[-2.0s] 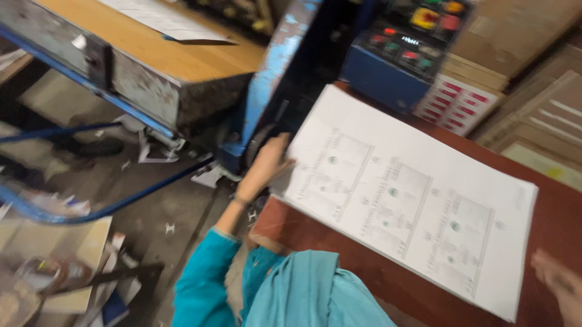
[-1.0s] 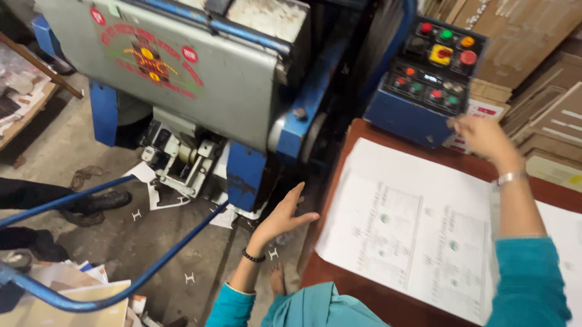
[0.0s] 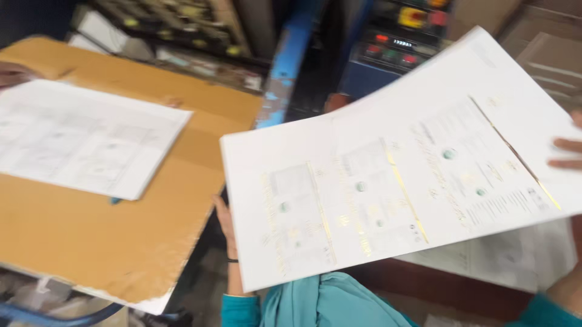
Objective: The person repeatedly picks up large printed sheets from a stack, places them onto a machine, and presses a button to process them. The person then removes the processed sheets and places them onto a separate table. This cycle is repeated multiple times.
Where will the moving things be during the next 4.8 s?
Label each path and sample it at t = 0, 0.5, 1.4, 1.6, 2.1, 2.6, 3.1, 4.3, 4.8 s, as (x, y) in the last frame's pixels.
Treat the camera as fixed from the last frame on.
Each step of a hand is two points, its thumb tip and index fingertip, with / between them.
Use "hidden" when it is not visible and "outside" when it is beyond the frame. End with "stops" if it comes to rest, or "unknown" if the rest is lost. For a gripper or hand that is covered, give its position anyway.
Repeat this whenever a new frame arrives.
large white printed sheet: (391, 182) (428, 194) (428, 194) (428, 194) (428, 194) (428, 194) hidden hidden hidden
large white printed sheet: (77, 138) (77, 138) hidden hidden (102, 96) (436, 208) (466, 213) (427, 174) (427, 174)
large white printed sheet: hidden hidden hidden hidden hidden (115, 122) (115, 122) (115, 122) (260, 172)
left hand: (229, 198)/(255, 176) (336, 217)/(317, 169) (331, 214)/(310, 174) (306, 199)/(302, 177) (257, 192)/(276, 185) (284, 201)/(300, 191) (331, 259)/(317, 198) (279, 182)/(279, 172) (215, 201)/(238, 187)
right hand: (553, 172)/(536, 155) outside (453, 114)/(443, 111) (371, 24)/(370, 16) (202, 128)/(182, 128) unknown

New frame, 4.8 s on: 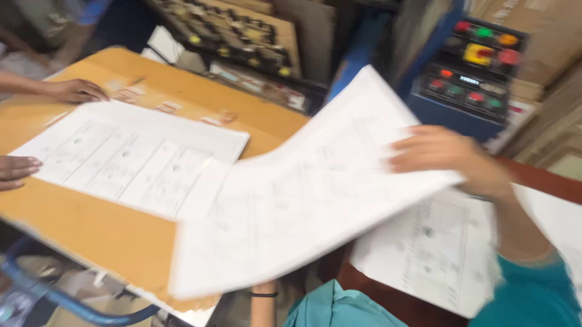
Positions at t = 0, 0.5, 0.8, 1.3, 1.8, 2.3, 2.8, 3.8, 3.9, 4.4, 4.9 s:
large white printed sheet: (305, 200) (475, 239) (442, 225) (447, 227) (447, 227) (447, 227) (447, 227) hidden hidden hidden hidden
large white printed sheet: (132, 156) (132, 156) hidden hidden hidden (201, 137) (501, 238) (493, 232) stops
large white printed sheet: hidden hidden hidden hidden hidden hidden (172, 138) hidden hidden hidden (318, 171)
left hand: (256, 223)/(280, 211) (391, 241)/(381, 214) (375, 288)/(363, 227) (377, 270)/(365, 225) (342, 240)/(336, 217) (290, 221)/(311, 208) (356, 225)/(357, 212) (367, 257)/(376, 215) (387, 290)/(379, 223) (340, 248)/(333, 225) (271, 238)/(292, 219)
right hand: (426, 179)/(403, 174) outside outside outside (378, 53)/(373, 41) (297, 145)/(273, 142) outside outside outside (313, 78)/(309, 57) (426, 154)/(406, 137)

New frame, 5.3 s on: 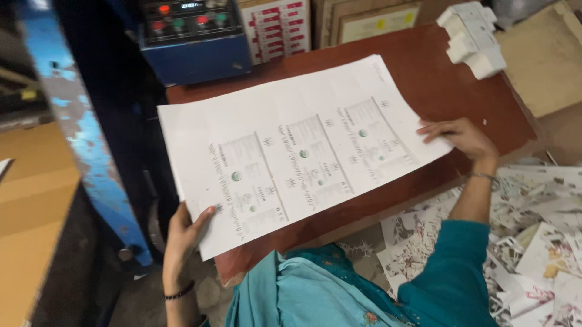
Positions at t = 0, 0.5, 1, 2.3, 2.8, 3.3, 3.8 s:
large white printed sheet: (296, 154) (292, 155) (315, 140) (315, 140) hidden hidden hidden
large white printed sheet: hidden hidden hidden (317, 121) (301, 145) (313, 140) (313, 140)
left hand: (209, 208)/(194, 197) (216, 249)/(181, 199) (225, 241)/(184, 195) (137, 210)/(171, 185) (214, 251)/(166, 210) (214, 234)/(182, 206) (171, 247)/(150, 225)
right hand: (436, 135)/(425, 132) (374, 68)/(371, 62) (326, 68)/(320, 58) (447, 136)/(431, 128) (389, 82)/(390, 58) (367, 68)/(369, 55) (125, 5)/(128, 5)

